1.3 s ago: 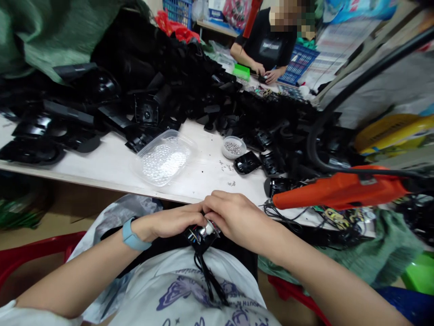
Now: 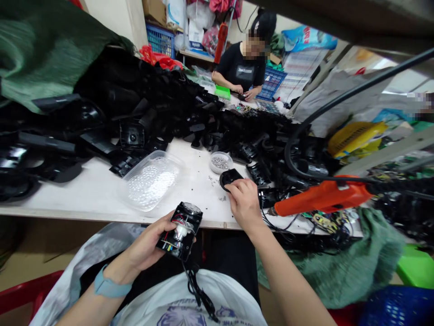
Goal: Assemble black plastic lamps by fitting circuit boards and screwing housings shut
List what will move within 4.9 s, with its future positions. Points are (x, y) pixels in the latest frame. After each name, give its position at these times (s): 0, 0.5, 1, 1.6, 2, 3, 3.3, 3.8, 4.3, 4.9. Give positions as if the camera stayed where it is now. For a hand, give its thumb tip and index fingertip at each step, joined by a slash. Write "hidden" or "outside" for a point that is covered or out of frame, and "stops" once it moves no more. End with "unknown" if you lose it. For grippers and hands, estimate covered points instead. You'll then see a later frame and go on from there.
black lamp body with circuit board and cord: (180, 231) (167, 223) (166, 224) (180, 212) (185, 212) (182, 202) (185, 200) (193, 205) (192, 224) (193, 226)
black plastic housing cover: (231, 178) (203, 204) (191, 200) (187, 209) (187, 208) (181, 199) (185, 199) (195, 204) (197, 223) (199, 226)
left hand: (180, 225)/(188, 221) (165, 220)/(174, 205) (161, 223)/(167, 205) (178, 214)/(176, 188) (174, 199)/(178, 184) (184, 190)/(185, 188) (182, 187)/(187, 187) (187, 207)/(192, 182) (175, 228)/(189, 197) (185, 222)/(190, 202)
right hand: (230, 191)/(224, 188) (209, 185)/(204, 186) (188, 207)/(205, 184) (186, 217)/(199, 187) (188, 214)/(200, 185) (191, 231)/(206, 193) (204, 219)/(201, 221) (188, 226)/(198, 209) (190, 243)/(203, 212) (194, 251)/(203, 212)

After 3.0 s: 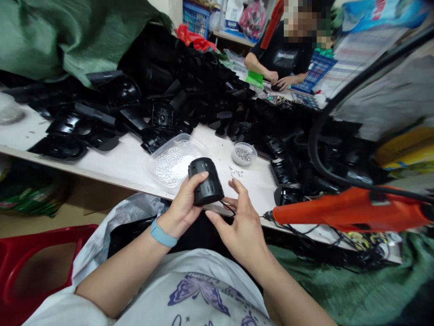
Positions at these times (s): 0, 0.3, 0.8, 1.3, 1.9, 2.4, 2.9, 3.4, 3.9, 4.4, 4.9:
black lamp body with circuit board and cord: (205, 184) (208, 183) (216, 189) (213, 205) (214, 208) (218, 210) (218, 205) (216, 207) (212, 198) (209, 207) (216, 214)
black plastic housing cover: (206, 180) (209, 181) (218, 186) (218, 205) (219, 208) (224, 210) (224, 205) (222, 206) (215, 197) (213, 206) (221, 214)
left hand: (209, 173)/(208, 171) (207, 170)/(210, 171) (212, 189)/(216, 166) (199, 205)/(213, 180) (209, 202)/(213, 185) (212, 198)/(216, 189) (213, 196)/(216, 185) (209, 206)/(215, 187) (198, 172)/(206, 173) (194, 171)/(211, 181) (198, 209)/(211, 186)
right hand: (210, 212)/(229, 180) (224, 204)/(220, 206) (209, 207)/(219, 194) (208, 223)/(225, 197) (213, 230)/(224, 197) (214, 232)/(225, 197) (216, 224)/(226, 193) (217, 216)/(222, 200) (218, 206)/(224, 182) (204, 221)/(219, 190) (211, 227)/(226, 197)

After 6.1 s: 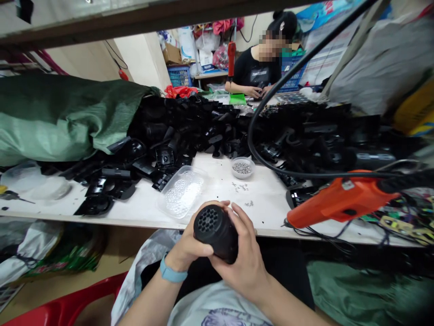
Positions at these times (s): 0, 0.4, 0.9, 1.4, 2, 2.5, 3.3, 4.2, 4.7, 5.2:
black lamp body with circuit board and cord: (216, 232) (220, 242) (215, 230) (235, 208) (219, 223) (220, 222) (220, 227) (224, 230) (234, 241) (228, 220)
black plastic housing cover: (217, 232) (221, 242) (215, 229) (235, 207) (219, 222) (220, 221) (220, 226) (224, 230) (233, 240) (228, 220)
orange electric screwdriver: (342, 200) (342, 200) (342, 200) (299, 165) (276, 175) (304, 163) (303, 169) (299, 174) (310, 200) (306, 180)
left hand: (212, 252)/(221, 207) (226, 258)/(230, 221) (210, 218)/(224, 216) (235, 196)/(244, 198) (220, 210)/(229, 214) (219, 211)/(230, 214) (219, 212)/(233, 217) (223, 213)/(236, 222) (240, 223)/(243, 229) (227, 208)/(232, 214)
right hand: (215, 245)/(231, 213) (215, 260)/(225, 220) (314, 247)/(429, 233) (269, 165)/(273, 163) (257, 172)/(256, 176) (295, 149)/(272, 166) (283, 168)/(261, 175) (280, 172)/(260, 179) (279, 207)/(264, 208) (280, 180)/(273, 180)

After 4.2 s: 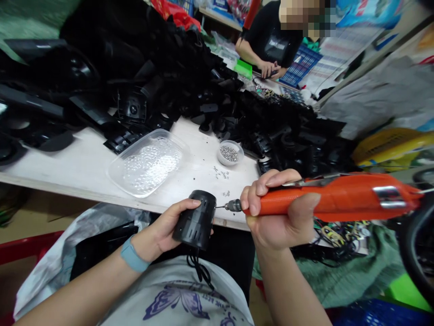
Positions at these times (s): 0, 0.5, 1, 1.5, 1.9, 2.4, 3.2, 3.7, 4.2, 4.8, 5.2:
black lamp body with circuit board and cord: (195, 220) (205, 236) (202, 210) (201, 205) (203, 207) (207, 210) (199, 201) (198, 205) (198, 209) (210, 233) (204, 212)
black plastic housing cover: (195, 220) (205, 235) (203, 210) (202, 205) (204, 207) (207, 210) (199, 201) (199, 205) (199, 209) (211, 233) (204, 212)
orange electric screwdriver: (332, 198) (330, 232) (311, 193) (325, 196) (311, 235) (305, 234) (308, 185) (320, 181) (304, 184) (310, 234) (336, 204)
left hand: (199, 202)/(210, 212) (217, 220)/(216, 223) (204, 197)/(208, 203) (205, 192)/(208, 197) (208, 192)/(211, 195) (214, 195)/(213, 202) (203, 187)/(205, 193) (206, 194)/(206, 195) (207, 202)/(209, 195) (223, 224)/(224, 223) (213, 199)/(214, 205)
right hand: (317, 191)/(274, 187) (302, 240)/(266, 224) (288, 189)/(273, 183) (315, 195)/(282, 187) (396, 251)/(296, 223) (331, 247)/(273, 224) (290, 183)/(272, 180) (315, 176)/(284, 174) (320, 177)/(271, 173) (346, 251)/(283, 226) (321, 199)/(286, 188)

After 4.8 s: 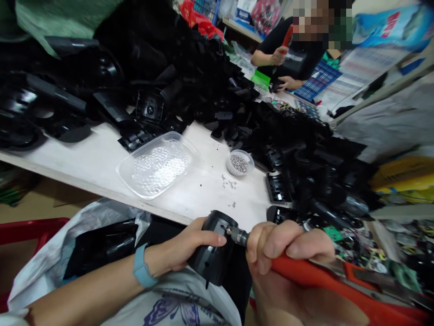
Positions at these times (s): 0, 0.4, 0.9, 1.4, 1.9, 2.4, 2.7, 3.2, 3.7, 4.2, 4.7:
black lamp body with circuit board and cord: (213, 247) (208, 222) (199, 207) (191, 208) (191, 208) (197, 213) (198, 214) (200, 213) (182, 207) (190, 208) (191, 205)
black plastic housing cover: (214, 247) (209, 223) (200, 207) (192, 208) (191, 208) (198, 213) (198, 214) (201, 214) (183, 207) (190, 209) (191, 205)
orange electric screwdriver: (346, 285) (376, 250) (330, 216) (341, 235) (329, 234) hidden hidden hidden hidden hidden hidden
black plastic mounting bracket: hidden hidden hidden hidden hidden hidden hidden hidden hidden (228, 141) (238, 135)
left hand: (228, 240)/(228, 237) (220, 211)/(219, 215) (202, 196)/(210, 201) (189, 195)/(209, 198) (186, 194)/(208, 200) (200, 201)/(209, 211) (200, 202)/(211, 212) (203, 199)/(212, 206) (185, 192)/(199, 197) (190, 194)/(203, 200) (188, 189)/(203, 195)
right hand: (385, 309)/(303, 260) (346, 234)/(303, 212) (313, 205)/(286, 199) (356, 228)/(293, 212) (336, 223)/(279, 211) (283, 260)/(254, 235) (284, 267)/(256, 241) (308, 243)/(276, 224) (258, 208)/(259, 206) (230, 136)/(229, 136) (246, 129)/(244, 139)

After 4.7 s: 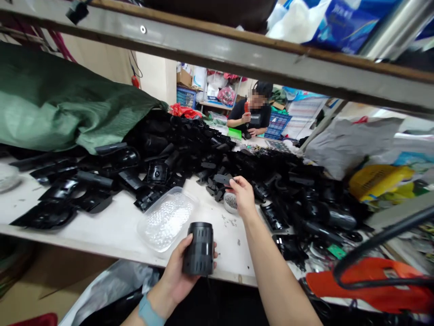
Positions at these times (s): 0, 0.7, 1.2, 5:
black plastic mounting bracket: (224, 181) (215, 265) (214, 282) hidden
left hand: (194, 234)/(208, 237) (205, 240)/(205, 237) (200, 237)/(206, 239) (194, 238)/(207, 242)
right hand: (229, 176)/(230, 183) (225, 262)/(218, 254) (228, 283)/(217, 273) (222, 201)/(220, 197)

